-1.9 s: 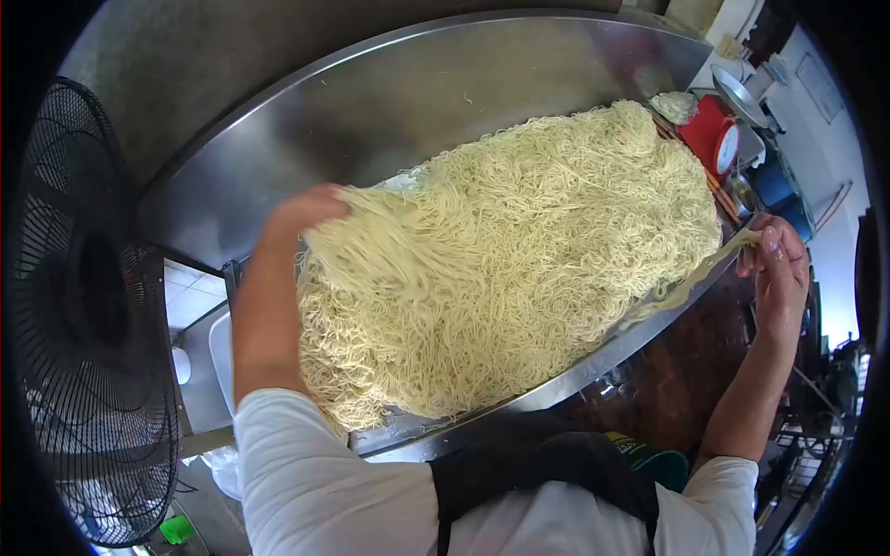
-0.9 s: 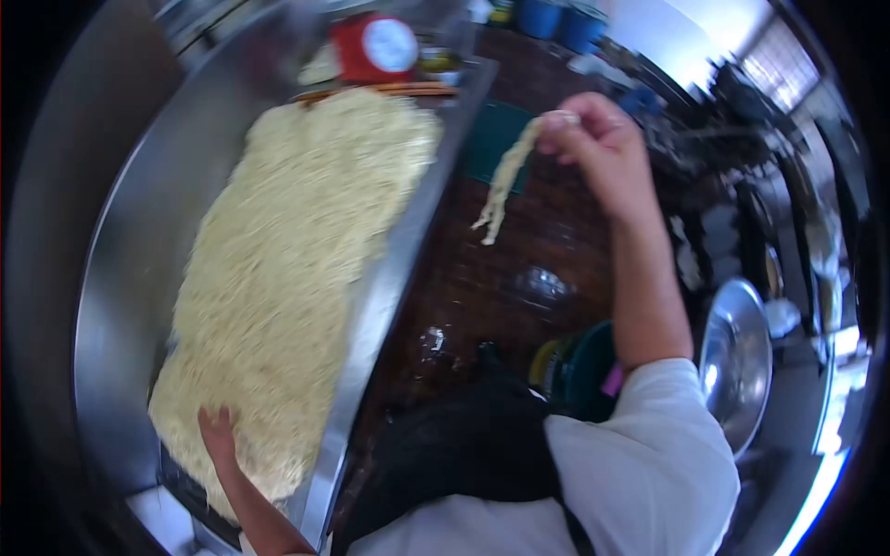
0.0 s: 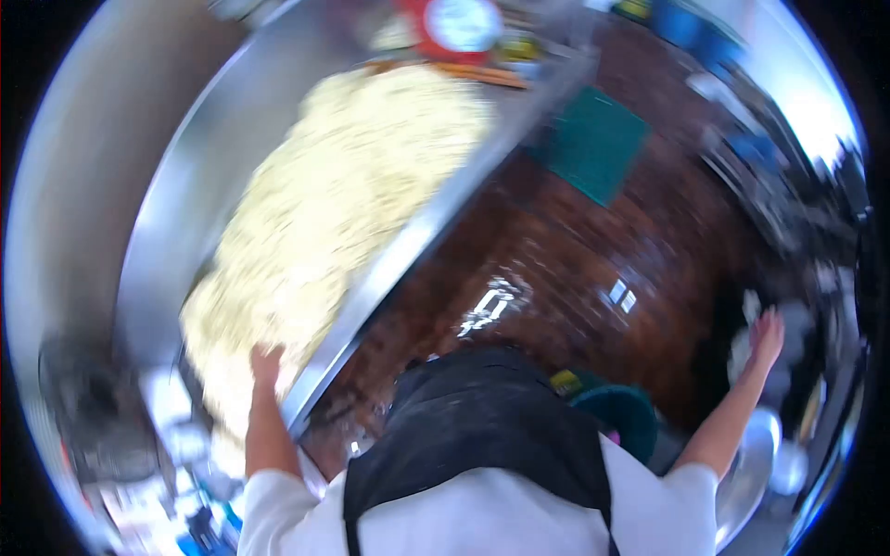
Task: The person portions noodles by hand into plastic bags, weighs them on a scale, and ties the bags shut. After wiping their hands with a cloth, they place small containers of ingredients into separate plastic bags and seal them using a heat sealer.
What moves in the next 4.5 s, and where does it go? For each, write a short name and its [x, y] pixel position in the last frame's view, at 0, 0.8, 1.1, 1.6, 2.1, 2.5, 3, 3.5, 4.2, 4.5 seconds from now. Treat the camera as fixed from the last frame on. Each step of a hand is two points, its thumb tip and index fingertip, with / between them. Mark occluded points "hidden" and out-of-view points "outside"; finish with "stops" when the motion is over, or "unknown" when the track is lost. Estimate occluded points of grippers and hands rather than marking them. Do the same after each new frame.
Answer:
large pile of yellow noodles: [320, 222] [320, 222] [320, 222] [240, 323] [252, 295] [243, 295] [229, 324] [287, 294] [296, 291] [301, 294]
left hand: [280, 345]/[261, 342] [239, 402]/[221, 392] [209, 385]/[202, 376] [85, 362]/[85, 355] [196, 326]/[184, 315] [82, 336]/[83, 326] [47, 347]/[53, 339] [199, 319]/[199, 314] [202, 336]/[197, 337] [219, 352]/[208, 344]
right hand: [775, 311]/[774, 308] [244, 372]/[232, 359] [227, 368]/[211, 354] [107, 372]/[103, 366] [91, 333]/[84, 331] [121, 310]/[112, 289] [97, 340]/[96, 332] [191, 303]/[190, 299] [261, 297]/[249, 279] [231, 274]/[229, 265]

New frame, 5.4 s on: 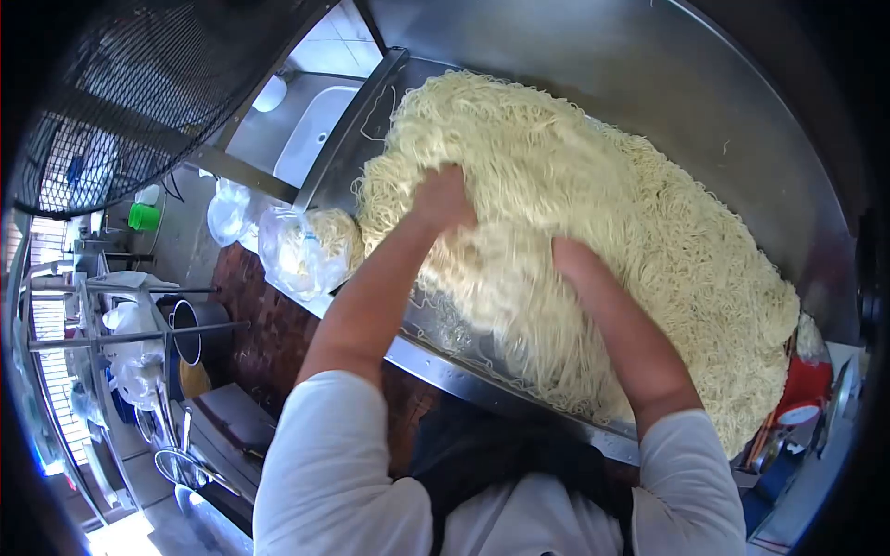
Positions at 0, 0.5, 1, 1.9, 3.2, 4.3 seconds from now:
large pile of yellow noodles: [570, 243] [585, 252] [579, 246] [599, 296] [677, 298] [711, 322]
left hand: [472, 215]/[455, 182] [381, 84]/[405, 82] [496, 305]/[502, 275] [431, 228]/[435, 183] [658, 364]/[664, 323] [667, 331]/[672, 277]
right hand: [539, 256]/[540, 253] [636, 239]/[642, 187] [566, 319]/[567, 289] [625, 293]/[628, 250] [700, 373]/[722, 343] [757, 334]/[752, 331]

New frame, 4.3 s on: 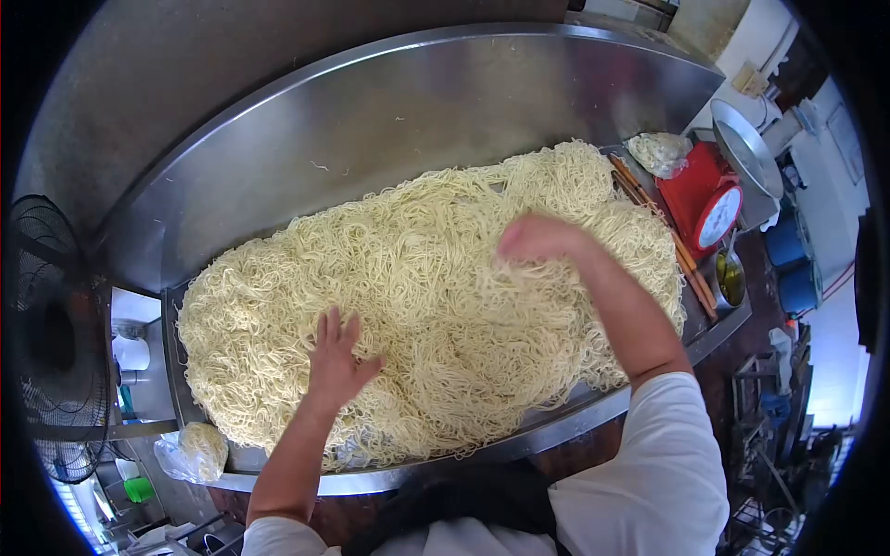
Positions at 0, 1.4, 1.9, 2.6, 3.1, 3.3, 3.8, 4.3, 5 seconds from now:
large pile of yellow noodles: [431, 306] [416, 309] [368, 338] [338, 347] [345, 347] [372, 327] [287, 387] [320, 364] [292, 389]
left hand: [381, 358]/[351, 315] [488, 412]/[490, 375] [366, 369]/[360, 338] [222, 277]/[224, 264] [193, 279]/[191, 256] [213, 294]/[203, 282] [91, 262]/[95, 256] [138, 276]/[133, 255] [174, 285]/[173, 260]
right hand: [505, 257]/[511, 254] [506, 362]/[499, 342] [587, 338]/[584, 319] [490, 414]/[501, 393] [472, 427]/[482, 407] [498, 452]/[513, 431] [460, 426]/[469, 403] [474, 433]/[485, 411] [446, 418]/[456, 396]

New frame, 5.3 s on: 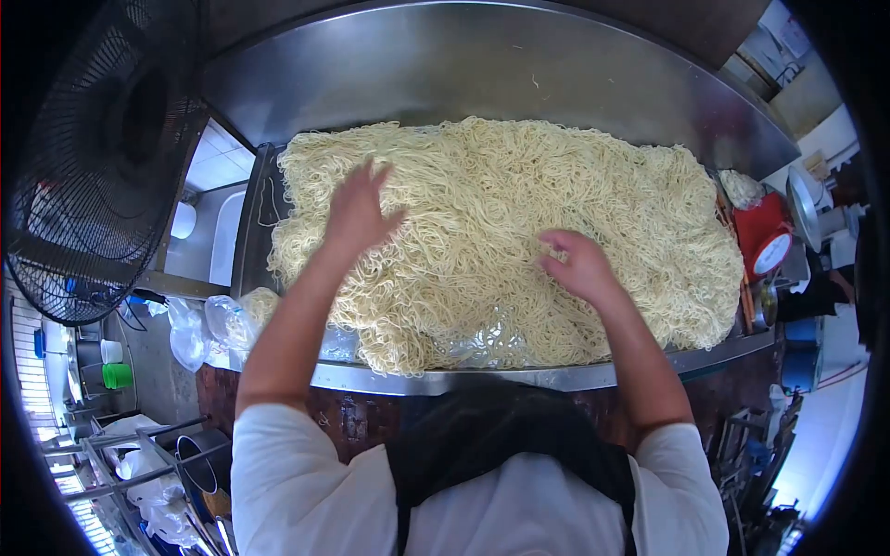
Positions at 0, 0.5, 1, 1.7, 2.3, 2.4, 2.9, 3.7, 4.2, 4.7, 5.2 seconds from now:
large pile of yellow noodles: [501, 236] [468, 247] [478, 242] [495, 249] [504, 242] stops
clear plastic bag of noodles: [241, 320] [241, 320] [241, 320] [241, 320] [241, 320] [241, 320] [210, 363] [448, 278] [514, 285] [481, 239] [528, 215]
handful of yellow noodles: hidden hidden hidden hidden [559, 36] [546, 68] [566, 122] [636, 179] [563, 253] [422, 235] [446, 227]
left hand: [400, 209]/[389, 164] [381, 290]/[377, 248] [417, 306]/[412, 277] [390, 363]/[378, 345] [257, 332]/[202, 328] [256, 336]/[211, 329] [212, 322]/[213, 318] [331, 163]/[344, 157] [535, 168]/[538, 171] [427, 218]/[384, 200] [374, 214]/[376, 201]
right hand: [541, 262]/[543, 236] [593, 189]/[597, 177] [545, 214]/[537, 178] [473, 150]/[468, 138] outside outside [585, 84]/[581, 68] [652, 172]/[643, 144] [552, 206]/[532, 208] [423, 232]/[416, 235] [504, 230]/[484, 201]

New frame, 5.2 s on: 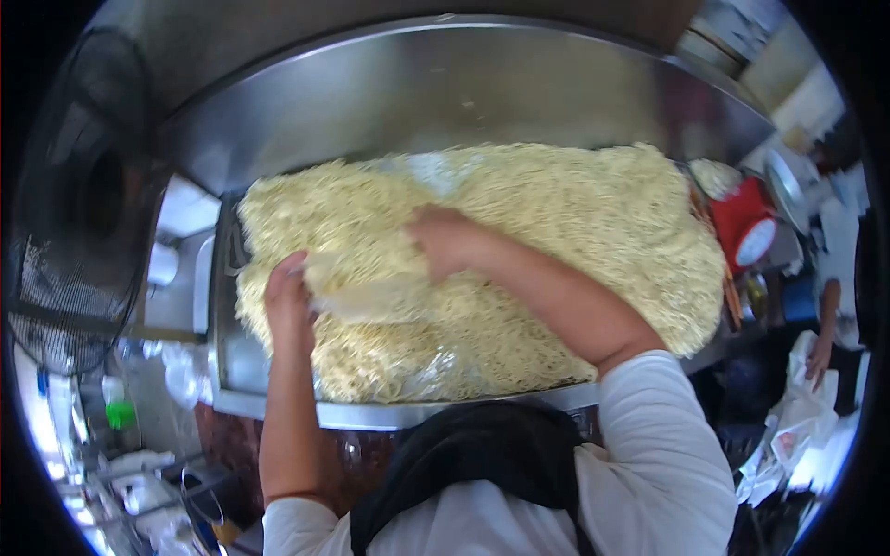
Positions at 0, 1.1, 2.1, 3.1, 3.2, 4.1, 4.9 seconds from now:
clear plastic bag of noodles: [369, 285] [354, 296] [395, 286] [402, 327] [403, 326] [351, 368] [420, 379]
handful of yellow noodles: [373, 271] [368, 266] [378, 248] [399, 313] [405, 313] [375, 351] [414, 332]
left hand: [301, 268]/[304, 254] [324, 289]/[326, 274] [383, 265]/[384, 235] [355, 311]/[363, 299] [352, 303]/[361, 290] [267, 358]/[278, 338] [422, 362]/[421, 346]
right hand: [433, 267]/[413, 239] [436, 264]/[430, 238] [438, 278]/[431, 250] [442, 315]/[438, 292] [435, 319]/[435, 302] [431, 340]/[411, 314] [418, 335]/[419, 317]

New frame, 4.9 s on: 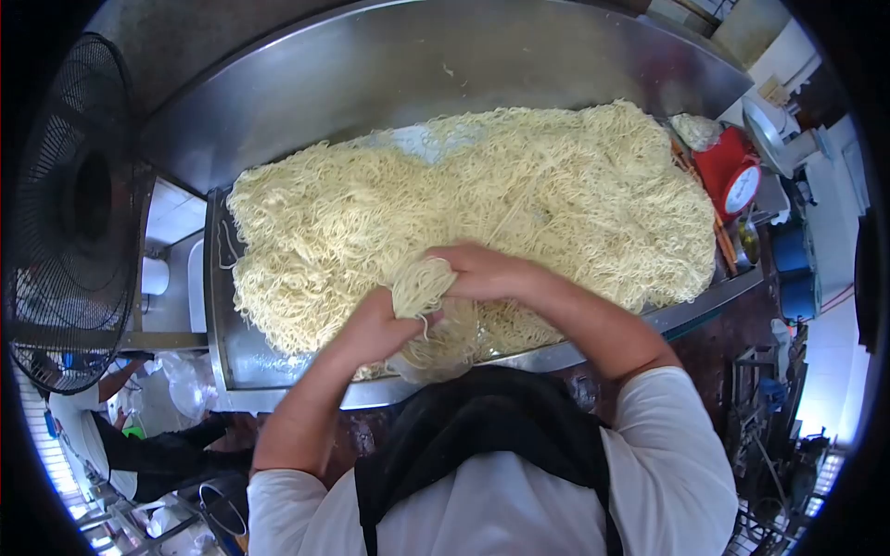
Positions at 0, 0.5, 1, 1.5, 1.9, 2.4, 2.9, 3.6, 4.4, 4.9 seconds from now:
clear plastic bag of noodles: [434, 338] [406, 340] [390, 347] [408, 323] [408, 326] [449, 346] [414, 337] [469, 369] [705, 315] [807, 226]
handful of yellow noodles: [423, 289] [405, 330] [389, 345] [408, 323] [415, 326] [452, 349] [412, 337] [541, 338] [702, 326] [805, 238]
left hand: [435, 317]/[431, 303] [351, 355]/[351, 343] [333, 354]/[364, 341] [384, 276]/[399, 269] [349, 267]/[362, 256] [463, 304]/[454, 331] [381, 330]/[380, 310] [475, 355]/[478, 343] [709, 241]/[695, 258] [828, 151]/[823, 163]
right hand: [427, 292]/[426, 276] [554, 243]/[545, 230] [445, 334]/[429, 310] [417, 331]/[420, 324] [444, 331]/[434, 308] [477, 320]/[488, 312] [511, 262]/[519, 251] [477, 314]/[475, 312] [733, 292]/[728, 284] [830, 222]/[827, 211]

